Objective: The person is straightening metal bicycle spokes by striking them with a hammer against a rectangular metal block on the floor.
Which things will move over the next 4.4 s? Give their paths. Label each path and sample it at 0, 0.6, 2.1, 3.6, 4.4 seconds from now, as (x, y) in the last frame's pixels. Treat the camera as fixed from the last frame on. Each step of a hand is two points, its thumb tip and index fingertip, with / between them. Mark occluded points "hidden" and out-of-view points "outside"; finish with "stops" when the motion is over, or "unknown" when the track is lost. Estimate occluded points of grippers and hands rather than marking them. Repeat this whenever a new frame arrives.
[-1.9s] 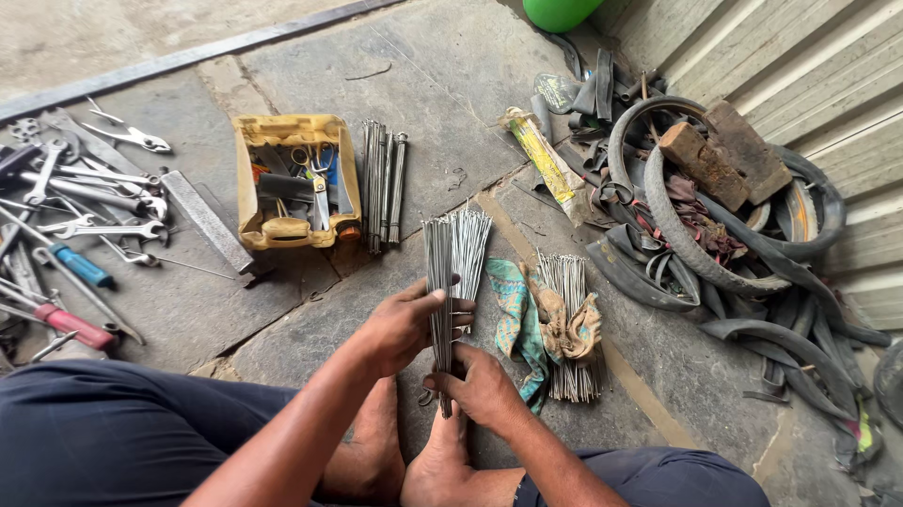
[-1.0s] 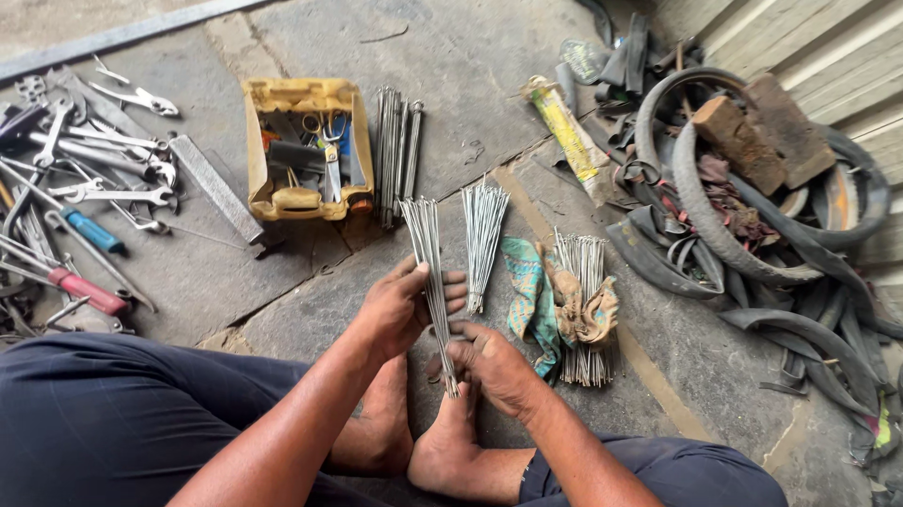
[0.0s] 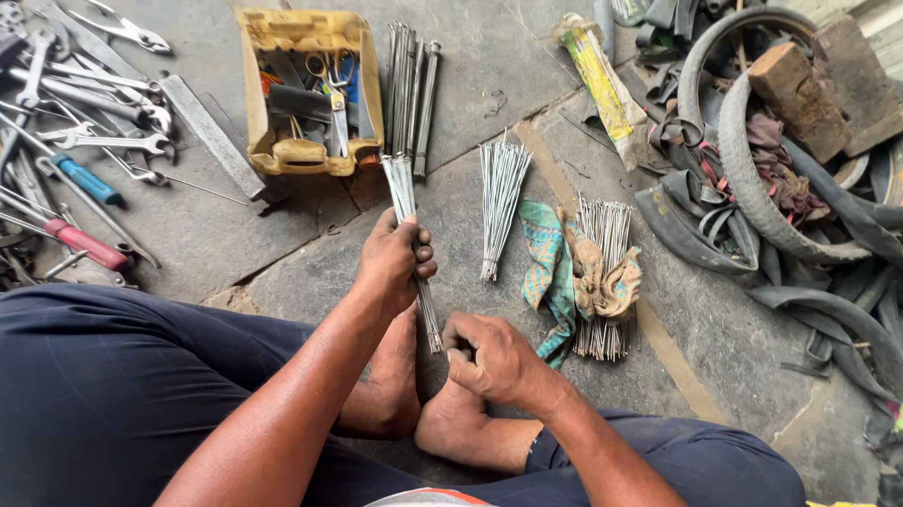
loose bundle of metal spokes: (412, 246) (397, 213) (454, 261) (450, 231) (454, 231)
rectangular metal block: (213, 138) (213, 138) (213, 138) (232, 137) (383, 228)
left hand: (413, 217)/(417, 212) (402, 194)/(401, 184) (366, 386)/(347, 391) (273, 186)/(244, 183) (368, 285)/(359, 269)
right hand: (449, 361)/(458, 348) (465, 289)/(459, 275) (444, 291)/(442, 295) (429, 264)/(437, 264) (446, 266)/(460, 254)

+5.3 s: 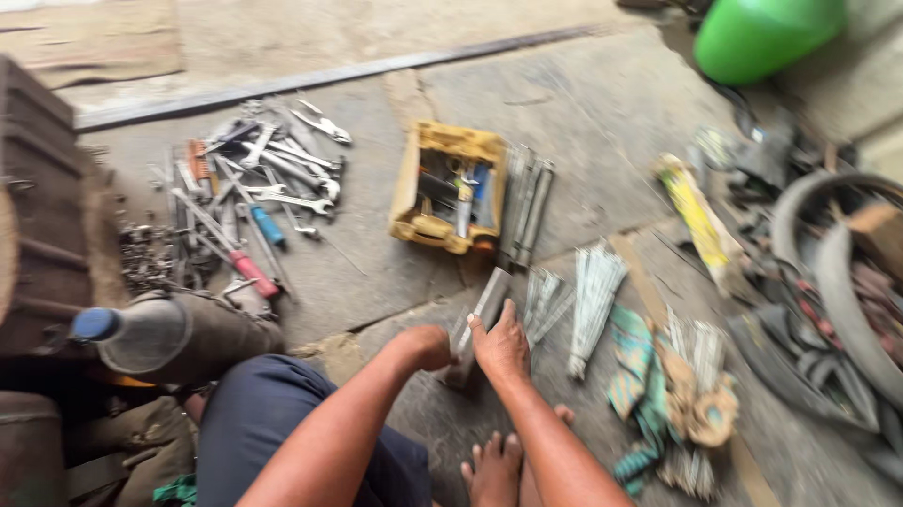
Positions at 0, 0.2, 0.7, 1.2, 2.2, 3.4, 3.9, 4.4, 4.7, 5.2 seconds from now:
rectangular metal block: (477, 324) (469, 317) (461, 311) (462, 314) (478, 339) (479, 319) (489, 325) stops
metal-handled hammer: (292, 169) (292, 169) (292, 169) (209, 125) (603, 419) hidden (603, 404) (603, 404) (603, 404) hidden
bent metal spoke: hidden hidden hidden hidden hidden (546, 370) (525, 369) (515, 354) (504, 337) (507, 324)
left hand: (459, 358)/(438, 345) (396, 272)/(385, 263) (305, 170)/(291, 160) (276, 134)/(265, 143) (544, 446)/(521, 474) (495, 365)/(464, 348) (492, 376)/(468, 361) (511, 350)/(516, 357) (505, 331)/(508, 338) (511, 323)/(508, 329)
right hand: (472, 316)/(514, 299) (454, 290)/(510, 281) (457, 313)/(500, 285) (457, 311)/(497, 281) (568, 370)/(579, 367) (549, 356)/(548, 361) (530, 365)/(525, 367) (516, 374)/(509, 377) (522, 401)/(514, 406) (524, 399)/(512, 401)

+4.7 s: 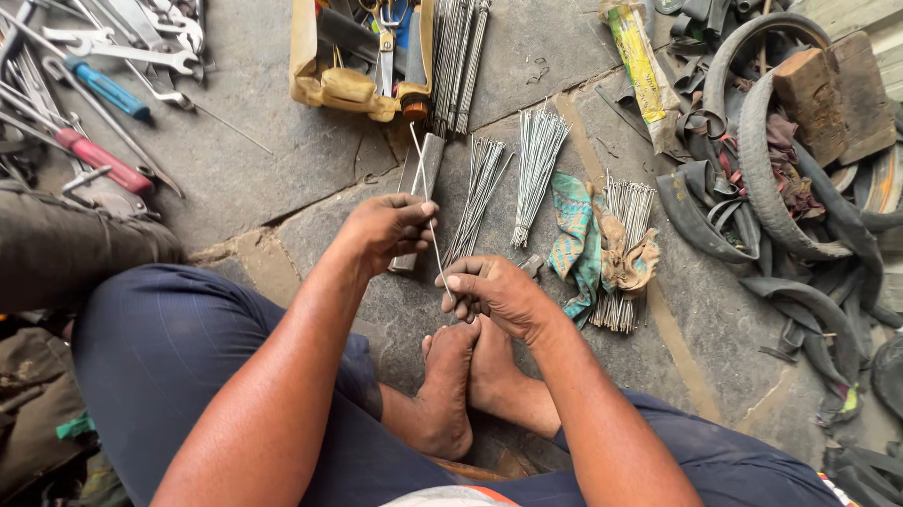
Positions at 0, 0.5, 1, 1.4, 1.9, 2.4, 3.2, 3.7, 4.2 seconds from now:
bent metal spoke: (429, 211) (431, 196) (439, 201) (435, 196) (437, 195) (434, 188) stops
left hand: (429, 204)/(432, 211) (436, 194)/(432, 201) (438, 185)/(432, 191) (441, 184)/(430, 190) (441, 179)/(434, 187) (438, 171)/(428, 182) stops
right hand: (451, 279)/(442, 284) (454, 278)/(441, 280) (461, 273)/(445, 272) (461, 272)/(445, 270) (463, 267)/(444, 265) stops

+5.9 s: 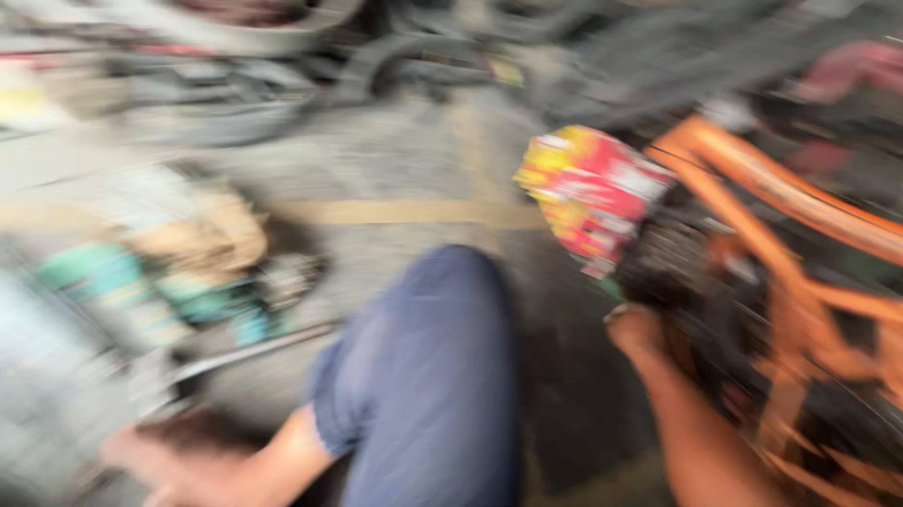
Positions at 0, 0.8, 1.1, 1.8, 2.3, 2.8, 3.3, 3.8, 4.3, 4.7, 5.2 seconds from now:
loose bundle of metal spokes: (455, 221) (455, 221) (473, 204) (497, 193) stops
right hand: (609, 301)/(613, 304) (451, 254)/(463, 248) (458, 231)/(479, 221) (443, 325)/(514, 278) (431, 340)/(513, 281) (446, 327)/(505, 285) (447, 323)/(469, 302) (482, 228)/(488, 206) (481, 219)/(488, 214) (472, 211)/(476, 215) (459, 215)/(462, 221)

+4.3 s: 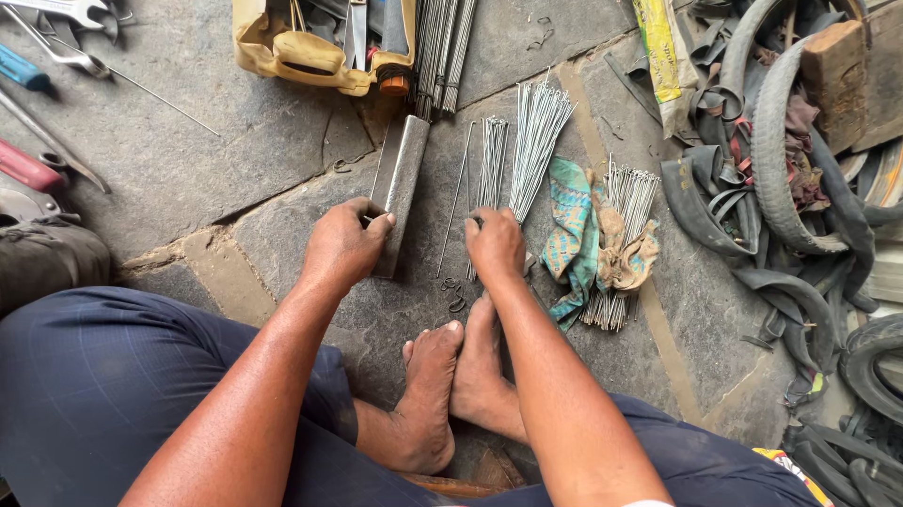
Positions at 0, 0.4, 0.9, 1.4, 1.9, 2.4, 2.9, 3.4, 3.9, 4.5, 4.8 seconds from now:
straight metal spoke: (456, 200) (456, 200) (452, 217) (411, 239) (416, 241) (427, 237) (430, 243) (431, 242) (426, 243) (423, 250) (424, 250)
left hand: (390, 219)/(382, 223) (395, 220)/(385, 224) (401, 227)/(395, 225) (416, 222)/(427, 211) (421, 224)/(432, 203) (429, 231)/(447, 218) (428, 231)/(451, 223) (425, 229)/(446, 215) (426, 236)/(442, 220) (422, 223)/(437, 206) (422, 224)/(436, 207)
right hand: (468, 224)/(475, 218) (458, 215)/(463, 219) (444, 223)/(447, 229) (427, 301)/(420, 299) (439, 327)/(420, 326) (438, 335)/(429, 331) (437, 340)/(430, 339) (440, 337)/(428, 336) (434, 338)/(422, 338) stops

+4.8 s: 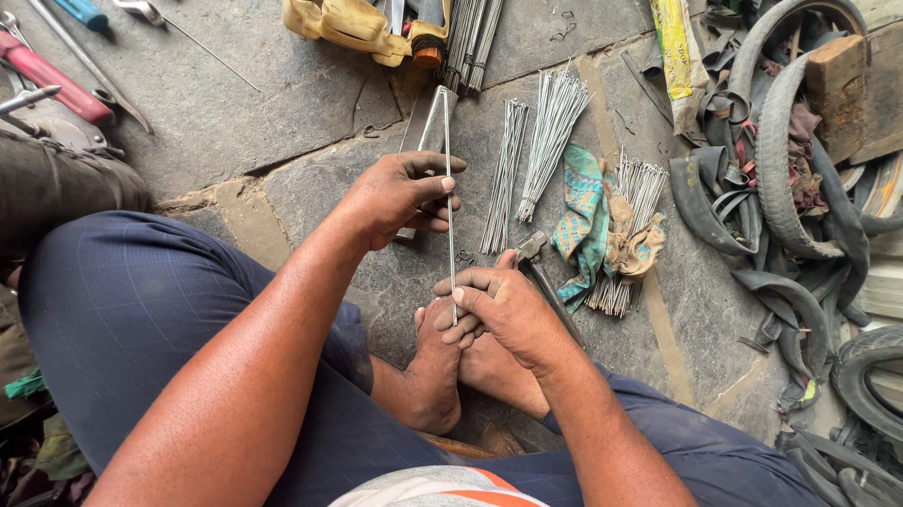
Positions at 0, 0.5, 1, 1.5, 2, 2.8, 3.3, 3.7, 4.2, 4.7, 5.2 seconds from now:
straight metal spoke: (450, 206) (407, 176) (350, 166) (373, 151) (441, 199) (442, 190) (439, 184) (445, 184) (449, 188) (449, 188) (379, 141)
straight metal spoke: hidden hidden hidden (481, 192) (443, 187) (443, 190) (441, 184) (445, 184) (449, 188) (449, 188) (379, 141)
left hand: (450, 180)/(463, 167) (415, 174)/(421, 164) (353, 165)/(349, 151) (379, 157)/(381, 146) (438, 178)/(448, 171) (440, 164)/(449, 157) (437, 161)/(445, 153) (446, 171)/(456, 165) (452, 174)/(463, 164) (450, 179)/(463, 170) (382, 165)/(390, 151)
right hand: (457, 290)/(438, 294) (490, 247)/(485, 244) (480, 207)/(488, 211) (479, 210)/(478, 210) (450, 240)/(446, 234) (451, 254)/(440, 253) (450, 258)/(440, 264) (452, 265)/(442, 264) (449, 267)/(435, 264) (445, 267)/(432, 264) (498, 220)/(495, 217)

